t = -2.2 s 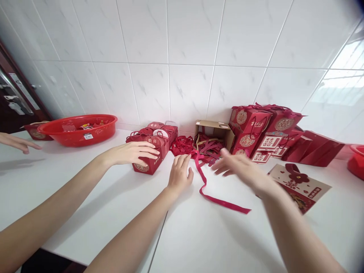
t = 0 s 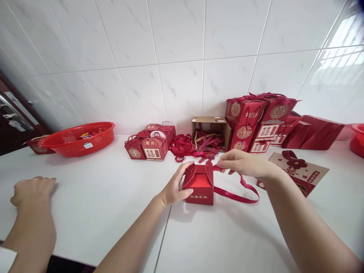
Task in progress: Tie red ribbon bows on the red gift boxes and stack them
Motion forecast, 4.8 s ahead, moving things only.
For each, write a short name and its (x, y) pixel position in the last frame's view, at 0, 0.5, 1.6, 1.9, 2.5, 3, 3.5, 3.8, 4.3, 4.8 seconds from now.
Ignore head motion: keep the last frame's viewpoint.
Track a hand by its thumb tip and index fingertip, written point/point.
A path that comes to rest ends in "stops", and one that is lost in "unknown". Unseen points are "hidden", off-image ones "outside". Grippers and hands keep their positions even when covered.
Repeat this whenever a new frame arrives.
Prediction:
small red gift box with petal flaps: (199, 185) (200, 186) (206, 188) (207, 189) (207, 190) (207, 190) (207, 189) (206, 189) (202, 186) (197, 188)
red satin ribbon: (250, 199) (252, 200) (252, 201) (245, 200) (244, 200) (244, 200) (238, 195) (230, 192) hidden hidden
left hand: (193, 190)/(195, 162) (193, 193)/(195, 162) (202, 181)/(204, 169) (201, 180)/(208, 172) (202, 183)/(206, 184) (204, 184)/(209, 181) (203, 184)/(210, 171) (202, 182)/(202, 160) (199, 177)/(197, 163) (187, 168)/(192, 161)
right hand: (216, 165)/(222, 174) (219, 166)/(226, 170) (224, 167)/(235, 170) (221, 169)/(233, 172) (218, 172)/(228, 176) (218, 174)/(229, 172) (212, 163)/(211, 165) (204, 161)/(204, 165) unknown

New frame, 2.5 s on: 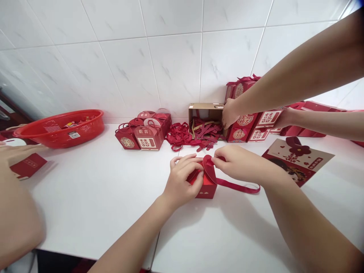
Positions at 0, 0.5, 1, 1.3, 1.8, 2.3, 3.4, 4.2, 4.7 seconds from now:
small red gift box with petal flaps: (205, 180) (205, 181) (205, 179) (204, 180) (200, 176) (194, 178) (202, 185) (214, 199) (215, 205)
red satin ribbon: (243, 189) (244, 189) (237, 185) (230, 181) hidden hidden (192, 161) (223, 185) (214, 185)
left hand: (200, 173)/(204, 173) (202, 174)/(207, 171) (201, 174)/(208, 160) (200, 172)/(201, 149) (196, 167)/(194, 153) (184, 157)/(189, 150) (184, 161)/(181, 167) (196, 189)/(186, 201) (186, 182)/(165, 195)
right hand: (217, 161)/(228, 165) (218, 163)/(229, 161) (210, 151)/(209, 154) (202, 149)/(202, 154) unknown

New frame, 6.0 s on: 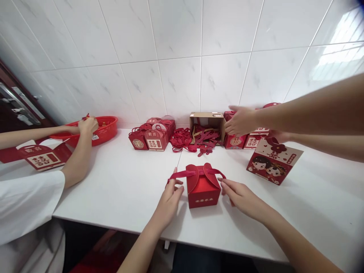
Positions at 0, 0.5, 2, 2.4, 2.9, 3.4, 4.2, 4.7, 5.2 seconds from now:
red satin ribbon: (199, 172) (197, 171) (197, 170) (198, 170) (204, 170) (205, 167) (194, 146) (202, 153) (201, 173)
left hand: (182, 184)/(185, 179) (160, 171)/(165, 164) (152, 147)/(160, 144) (162, 125)/(170, 126) (175, 115)/(175, 120) (199, 104)/(202, 119) (191, 132)/(189, 126) (162, 147)/(162, 135) (165, 176)/(166, 173)
right hand: (221, 186)/(217, 188) (228, 171)/(229, 168) (247, 143)/(244, 144) (259, 126)/(259, 131) (254, 108)/(247, 112) (216, 106)/(217, 114) (217, 141)/(203, 144) (241, 148)/(237, 150) (246, 166)/(242, 163)

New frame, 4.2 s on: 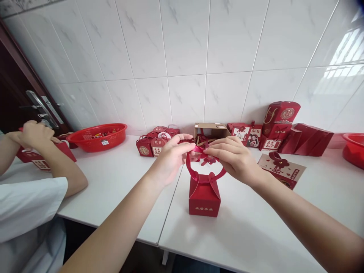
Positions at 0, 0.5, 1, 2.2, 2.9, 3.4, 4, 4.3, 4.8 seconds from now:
small red gift box with petal flaps: (204, 196) (204, 196) (204, 196) (203, 196) (206, 209) (204, 208) (199, 210) stops
red satin ribbon: (196, 155) (203, 163) (203, 182) (199, 185) (204, 190) (201, 192) (196, 197) stops
left hand: (193, 144)/(192, 137) (168, 155)/(168, 144) (168, 183)/(169, 180) unknown
right hand: (217, 153)/(204, 155) (240, 160)/(236, 161) (246, 178)/(243, 174) (221, 178)/(223, 186) (207, 195)/(211, 195) (209, 199)/(212, 201) (217, 196)/(222, 197) (219, 203)/(225, 202) (219, 203)/(225, 203)

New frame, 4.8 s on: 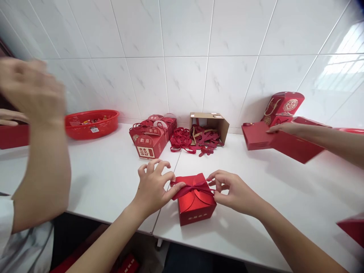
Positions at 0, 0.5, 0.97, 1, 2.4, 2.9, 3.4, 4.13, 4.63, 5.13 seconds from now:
small red gift box with petal flaps: (195, 199) (195, 199) (200, 192) (202, 192) (236, 133) (233, 130) (228, 131) stops
red satin ribbon: (192, 187) (193, 187) (198, 179) (200, 179) (237, 126) (234, 123) (229, 124) stops
red satin ribbon: hidden hidden hidden hidden hidden hidden hidden (176, 140) (167, 150) (123, 195)
left hand: (181, 182)/(172, 185) (180, 180)/(172, 183) (183, 203)/(177, 175) (185, 203)/(180, 175) (204, 146)/(198, 140) (200, 144)/(196, 136) (199, 147)/(197, 141) (182, 147)/(177, 144) (181, 166)/(173, 156) (127, 164)/(120, 170)
right hand: (217, 195)/(223, 195) (217, 194)/(223, 194) (214, 209)/(208, 179) (213, 209)/(206, 180) (237, 143)/(238, 136) (234, 141)/(236, 139) (226, 141)/(227, 134) (227, 147)/(227, 144) (228, 155)/(228, 152) (231, 155)/(230, 152)

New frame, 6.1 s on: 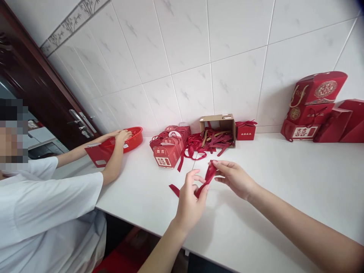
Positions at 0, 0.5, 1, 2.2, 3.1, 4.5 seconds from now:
red gift box with arched handles and cream label: (167, 154) (167, 154) (166, 154) (201, 202) (203, 206) (204, 205)
red satin ribbon: (204, 184) (214, 177) (233, 157) (243, 182) (244, 185) (246, 188)
left hand: (206, 185)/(199, 173) (198, 205)/(191, 216) (167, 163)/(159, 162) (194, 188)/(199, 189) (196, 193)/(203, 193) (198, 190)/(202, 186)
right hand: (213, 161)/(213, 168) (242, 137)/(243, 137) (276, 131)/(278, 129) (227, 177)/(234, 186) (233, 181)/(236, 189) (229, 183)/(236, 192)

